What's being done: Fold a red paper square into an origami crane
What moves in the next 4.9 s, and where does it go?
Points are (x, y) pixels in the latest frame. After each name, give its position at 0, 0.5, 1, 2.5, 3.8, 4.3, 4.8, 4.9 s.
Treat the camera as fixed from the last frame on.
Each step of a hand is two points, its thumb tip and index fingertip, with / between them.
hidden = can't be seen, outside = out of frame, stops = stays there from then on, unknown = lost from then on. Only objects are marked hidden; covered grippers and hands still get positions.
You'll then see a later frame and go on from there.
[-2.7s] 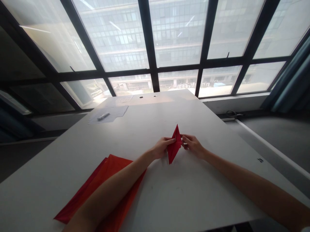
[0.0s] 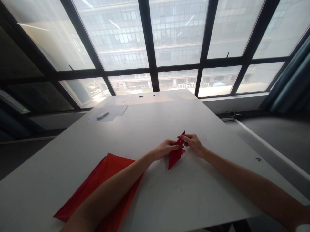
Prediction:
left hand: (182, 146)/(184, 148) (182, 148)/(184, 150) (182, 147)/(183, 147) (177, 145)/(179, 137) (181, 157)/(188, 147) (179, 150)/(184, 141) (177, 147)/(175, 141) (176, 146)/(175, 143)
right hand: (181, 136)/(178, 138) (185, 131)/(181, 135) (180, 138)/(178, 141) (182, 153)/(174, 146) (182, 141)/(177, 138) (183, 140)/(177, 136) (182, 141)/(178, 137) (181, 142)/(178, 138)

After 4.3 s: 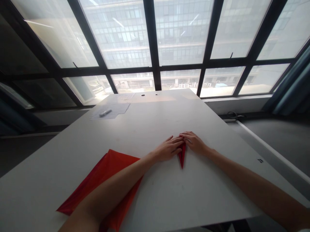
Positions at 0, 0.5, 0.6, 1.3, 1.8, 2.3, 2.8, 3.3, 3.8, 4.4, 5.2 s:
red origami paper crane: (182, 151) (180, 150) (179, 149) (172, 135) (172, 133) (174, 130) (173, 129) (175, 128) stops
left hand: (181, 148)/(186, 140) (179, 146)/(177, 140) (178, 145)/(177, 142) (168, 129)/(167, 127) (171, 131)/(167, 130) (169, 130)/(168, 131) (173, 133)/(171, 133) (172, 133)/(173, 133) (172, 134)/(173, 133) (171, 134)/(174, 132) (170, 131)/(168, 127)
right hand: (185, 139)/(179, 135) (184, 140)/(180, 136) (182, 141)/(180, 137) (173, 130)/(174, 126) (176, 128)/(176, 125) (175, 128)/(175, 130) (175, 128)/(174, 130) (175, 128)/(175, 129) stops

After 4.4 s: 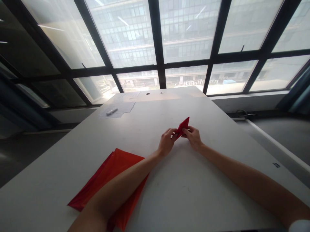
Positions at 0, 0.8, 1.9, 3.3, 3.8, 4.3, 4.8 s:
red origami paper crane: (182, 128) (182, 129) (180, 132) (179, 135) (179, 137) stops
left hand: (177, 134)/(180, 131) (175, 130)/(173, 126) (177, 130)/(178, 130) stops
right hand: (182, 127)/(181, 128) (182, 127)/(182, 127) (180, 131)/(178, 130) (178, 133)/(177, 133) (178, 135)/(175, 133) stops

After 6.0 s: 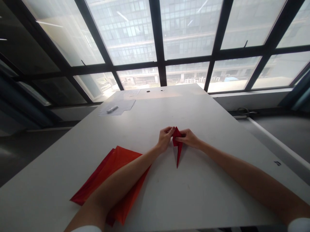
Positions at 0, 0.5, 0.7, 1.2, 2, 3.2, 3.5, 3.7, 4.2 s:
red origami paper crane: (178, 140) (180, 134) (180, 133) (175, 127) (173, 125) (170, 126) stops
left hand: (175, 127)/(177, 131) (179, 131)/(180, 132) (179, 131)/(179, 133) (175, 127)/(175, 129) (173, 126)/(172, 128) (174, 127)/(174, 127) (171, 126)/(172, 126) (169, 124)/(169, 126) (173, 126)/(175, 128)
right hand: (175, 138)/(176, 140) (179, 130)/(177, 131) (179, 129)/(179, 130) (178, 128)/(177, 130) (177, 133)/(178, 131) (179, 131)/(179, 131) (178, 136)/(174, 129) (177, 142)/(172, 127) (178, 133)/(176, 130)

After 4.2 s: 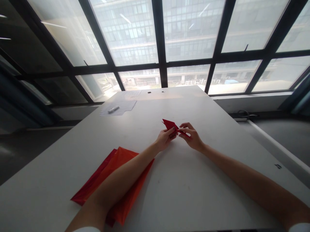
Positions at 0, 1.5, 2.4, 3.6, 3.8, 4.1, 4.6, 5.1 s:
red origami paper crane: (171, 127) (176, 130) (176, 130) (178, 131) (178, 131) (178, 132) (176, 130) (176, 128)
left hand: (175, 127)/(176, 129) (180, 134)/(182, 135) (180, 134)/(181, 134) (182, 137)/(183, 138) (182, 136)/(183, 138) (184, 139)/(184, 141) (181, 135)/(181, 137) (180, 132)/(181, 131)
right hand: (180, 134)/(177, 131) (181, 132)/(180, 133) (182, 129)/(182, 130) (182, 129)/(181, 130) (182, 128)/(181, 128) (181, 130)/(181, 131) stops

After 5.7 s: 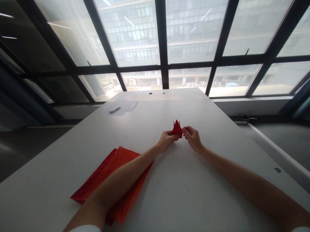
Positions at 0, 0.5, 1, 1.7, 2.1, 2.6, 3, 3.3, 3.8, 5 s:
red origami paper crane: (177, 130) (181, 134) stops

